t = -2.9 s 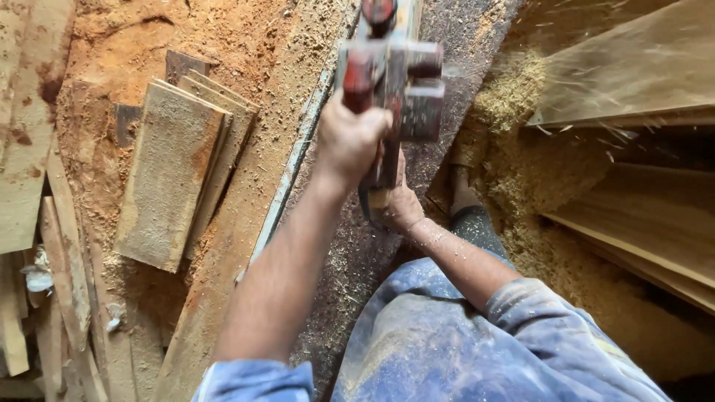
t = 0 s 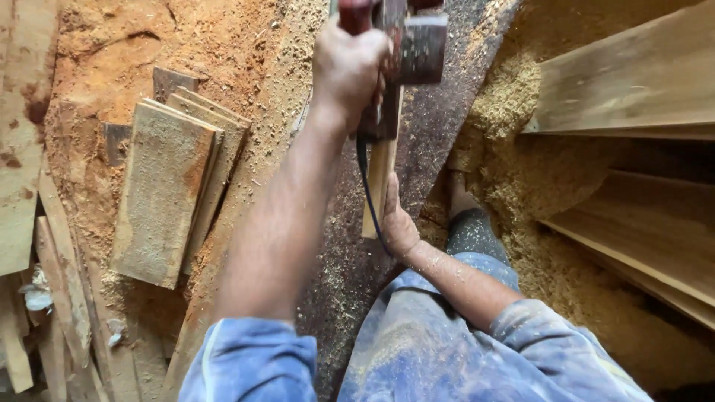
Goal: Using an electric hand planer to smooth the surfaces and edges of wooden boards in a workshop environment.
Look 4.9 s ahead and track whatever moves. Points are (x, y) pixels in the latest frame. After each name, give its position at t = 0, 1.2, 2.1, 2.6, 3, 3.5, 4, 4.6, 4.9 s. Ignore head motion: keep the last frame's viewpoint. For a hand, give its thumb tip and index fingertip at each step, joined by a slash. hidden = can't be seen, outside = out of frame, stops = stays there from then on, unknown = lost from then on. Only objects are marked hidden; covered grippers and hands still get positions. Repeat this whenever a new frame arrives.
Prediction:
red electric hand planer: (389, 33) (373, 126) (366, 248) outside outside (281, 202) (302, 242) stops
pale wooden board with a knot: (380, 173) (397, 41) (393, 88) (384, 166) (392, 83) (437, 87) (420, 111) (432, 113) (427, 120)
left hand: (379, 45)/(374, 45) (368, 167)/(366, 148) (360, 306)/(351, 300) (392, 12)/(389, 6) outside (275, 222)/(272, 213) (303, 275)/(296, 264) stops
right hand: (390, 202)/(385, 177) (372, 217)/(380, 188) (377, 222)/(382, 209) (386, 205)/(387, 176) (374, 220)/(391, 181) (417, 221)/(429, 215) (440, 172)/(414, 157) (441, 159)/(415, 146) (438, 180)/(409, 170)

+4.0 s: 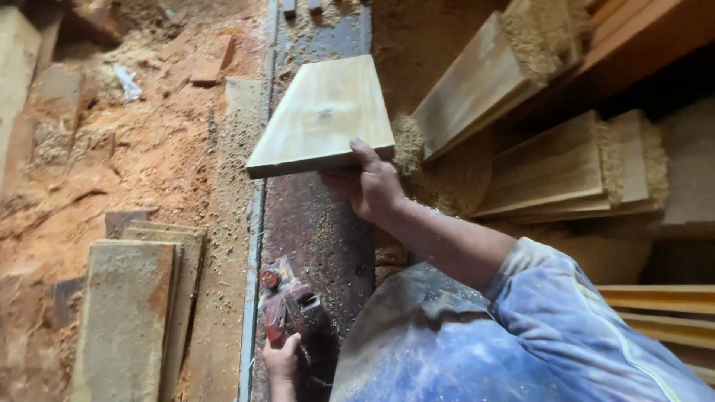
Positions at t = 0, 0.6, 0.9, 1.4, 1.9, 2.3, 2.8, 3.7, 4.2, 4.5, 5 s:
red electric hand planer: (286, 304) (285, 303) (286, 302) (289, 303) (301, 217) (327, 198) (297, 63) (333, 200) (299, 36) (281, 5) (266, 278)
pale wooden board with a knot: (327, 114) (333, 108) (334, 117) (322, 129) (311, 127) (316, 124) (332, 182) (315, 114) (328, 151) (325, 142) (350, 138)
left hand: (297, 334)/(286, 330) (294, 334)/(287, 335) (294, 331)/(289, 334) (298, 324)/(293, 321) (316, 233)/(302, 230) (337, 228)/(327, 227) (294, 75)/(293, 75) (343, 236)/(336, 237) (292, 40)/(289, 42) outside (264, 292)/(260, 291)
right hand: (355, 142)/(339, 150) (350, 130)/(334, 138) (356, 147)/(339, 161) (352, 239)/(355, 202) (345, 252)/(343, 204) (338, 255)/(343, 206) (341, 252)/(350, 204) (339, 248)/(340, 200) (352, 233)/(349, 202) (347, 250)/(355, 204) (383, 232)/(387, 222)

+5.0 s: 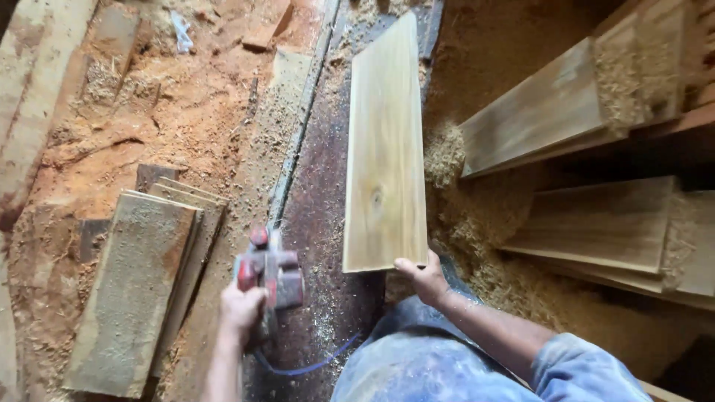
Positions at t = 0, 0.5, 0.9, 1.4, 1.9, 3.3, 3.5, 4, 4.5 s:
red electric hand planer: (269, 276) (286, 300) (287, 300) (287, 303) (279, 321) (268, 253) (265, 315) (269, 334) (268, 331)
pale wooden board with a knot: (385, 151) (363, 153) (364, 147) (365, 159) (344, 173) (370, 157) (367, 156) (349, 142) (351, 151)
left hand: (265, 290)/(261, 287) (288, 333)/(281, 327) (288, 334)/(282, 334) (288, 333)/(285, 330) (281, 360)/(275, 357) (267, 276)/(258, 274) (265, 335)/(262, 339) (276, 360)/(273, 357) (274, 358)/(272, 355)
right hand: (397, 259)/(404, 247) (390, 192)/(373, 183) (390, 182)/(380, 172) (375, 219)/(355, 214) (342, 267)/(357, 222) (371, 256)/(385, 241) (380, 249)/(380, 240) (377, 181)/(358, 177) (382, 202)/(357, 193)

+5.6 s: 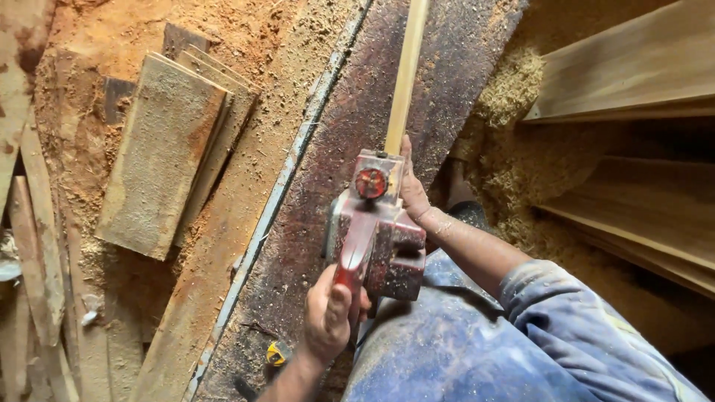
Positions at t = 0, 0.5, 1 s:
red electric hand planer: (375, 234) (386, 199) (421, 54)
pale wooden board with a knot: (407, 69) (411, 62) outside
left hand: (340, 292)/(364, 290) (354, 252)/(373, 251) (389, 65)/(403, 98)
right hand: (399, 168)/(401, 142) (401, 157)/(356, 175) (391, 160)/(387, 145)

